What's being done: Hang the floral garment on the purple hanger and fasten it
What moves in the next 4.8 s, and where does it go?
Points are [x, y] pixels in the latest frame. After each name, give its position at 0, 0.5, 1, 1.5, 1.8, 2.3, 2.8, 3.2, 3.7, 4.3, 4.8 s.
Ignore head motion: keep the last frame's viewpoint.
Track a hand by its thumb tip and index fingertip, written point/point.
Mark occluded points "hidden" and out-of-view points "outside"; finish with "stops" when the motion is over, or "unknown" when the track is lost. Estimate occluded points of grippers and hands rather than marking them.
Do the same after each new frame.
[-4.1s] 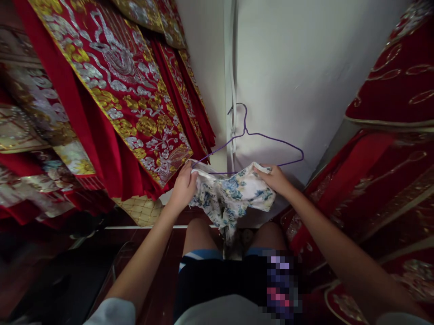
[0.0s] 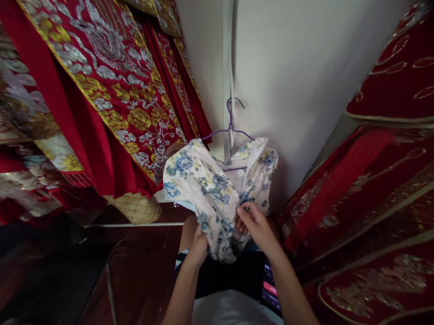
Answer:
white floral garment: [220, 191] [221, 192] [228, 190] [226, 184] [227, 181] [231, 188] [233, 184] [244, 181] [245, 190] [243, 230] [249, 221]
right hand: [238, 208]/[239, 212] [239, 206]/[239, 213] [236, 213]/[236, 220] [237, 150]/[237, 156] [236, 152]/[235, 156] [233, 166]/[235, 173] [235, 195]/[238, 202] [252, 197]/[255, 204] [258, 202]/[258, 207] [248, 197]/[230, 205] [253, 194]/[251, 191]

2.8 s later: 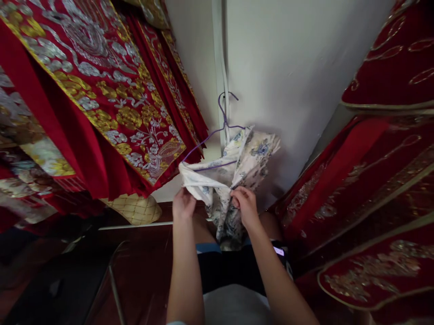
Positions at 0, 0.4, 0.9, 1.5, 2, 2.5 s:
white floral garment: [231, 181] [242, 177] [243, 186] [242, 225] [247, 216] [218, 184]
right hand: [233, 191]/[236, 198] [249, 192]/[253, 199] [256, 196]/[257, 202] [245, 192]/[229, 201] [250, 189]/[248, 186] [235, 153]/[240, 160]

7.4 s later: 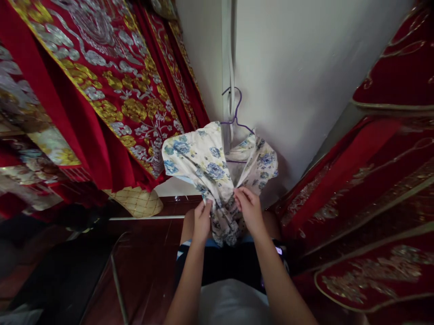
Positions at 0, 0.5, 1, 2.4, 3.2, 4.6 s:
white floral garment: [222, 181] [230, 176] [236, 176] [240, 186] [239, 235] [231, 187]
purple wire hanger: [235, 131] [235, 131] [235, 131] [235, 131] [235, 131] [246, 131]
left hand: [209, 199]/[212, 201] [234, 194]/[235, 197] [240, 206]/[240, 212] [195, 186]/[195, 189] [233, 203]/[241, 201] [198, 158]/[198, 159]
right hand: [236, 189]/[237, 199] [234, 184]/[233, 191] [235, 131]/[235, 137] [251, 195]/[250, 204] [243, 214]/[235, 208] [260, 162]/[264, 167]

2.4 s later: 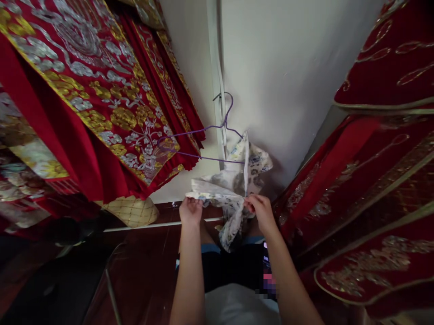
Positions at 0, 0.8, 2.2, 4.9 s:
white floral garment: [236, 188] [237, 238] [226, 190] hidden
purple wire hanger: [222, 136] [222, 136] [236, 136] hidden
left hand: [191, 191]/[191, 193] [229, 206]/[237, 204] [192, 162]/[192, 164] unknown
right hand: [246, 197]/[247, 206] [239, 217]/[231, 211] [254, 163]/[258, 168] [235, 280]/[225, 231]

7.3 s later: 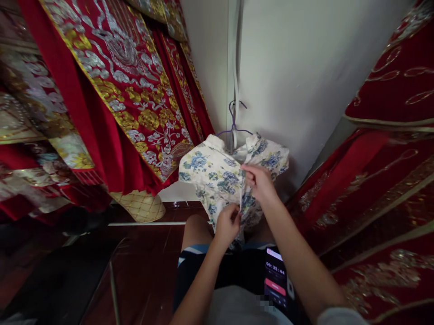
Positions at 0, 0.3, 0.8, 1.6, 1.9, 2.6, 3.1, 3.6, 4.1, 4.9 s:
white floral garment: [231, 179] [228, 181] [233, 186] [220, 180] [229, 184] [247, 226] [247, 219] [220, 192] [231, 197] [236, 186]
left hand: [240, 213]/[240, 216] [236, 210]/[236, 211] [235, 143]/[239, 147] unknown
right hand: [242, 167]/[245, 171] [239, 142]/[243, 144] [239, 149]/[245, 154] [239, 170]/[243, 175] [238, 188]/[242, 193] [251, 199]/[244, 206] [252, 206]/[247, 198] [240, 163]/[240, 166] [248, 169]/[251, 172] [276, 154]/[276, 153]

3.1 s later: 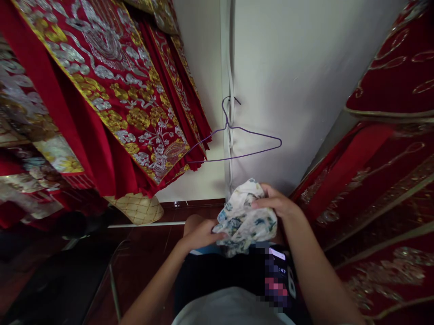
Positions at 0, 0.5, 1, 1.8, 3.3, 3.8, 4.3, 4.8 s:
white floral garment: [245, 219] [218, 192] [228, 197] [234, 186] [245, 169] [172, 229] [235, 181] [230, 185]
purple wire hanger: [229, 139] [229, 139] [229, 139] [230, 135] [214, 123] [180, 183] [249, 123] [236, 137]
left hand: [227, 235]/[224, 236] [184, 182]/[186, 187] [193, 162]/[194, 169] [202, 144]/[203, 150] [196, 138]/[194, 149] [205, 138]/[214, 161] unknown
right hand: [250, 206]/[245, 198] [238, 161]/[237, 164] [246, 167]/[249, 171] [274, 152]/[274, 150] [305, 120]/[298, 125] [241, 170]/[237, 169] [297, 143]/[296, 151] [281, 162]/[287, 160]

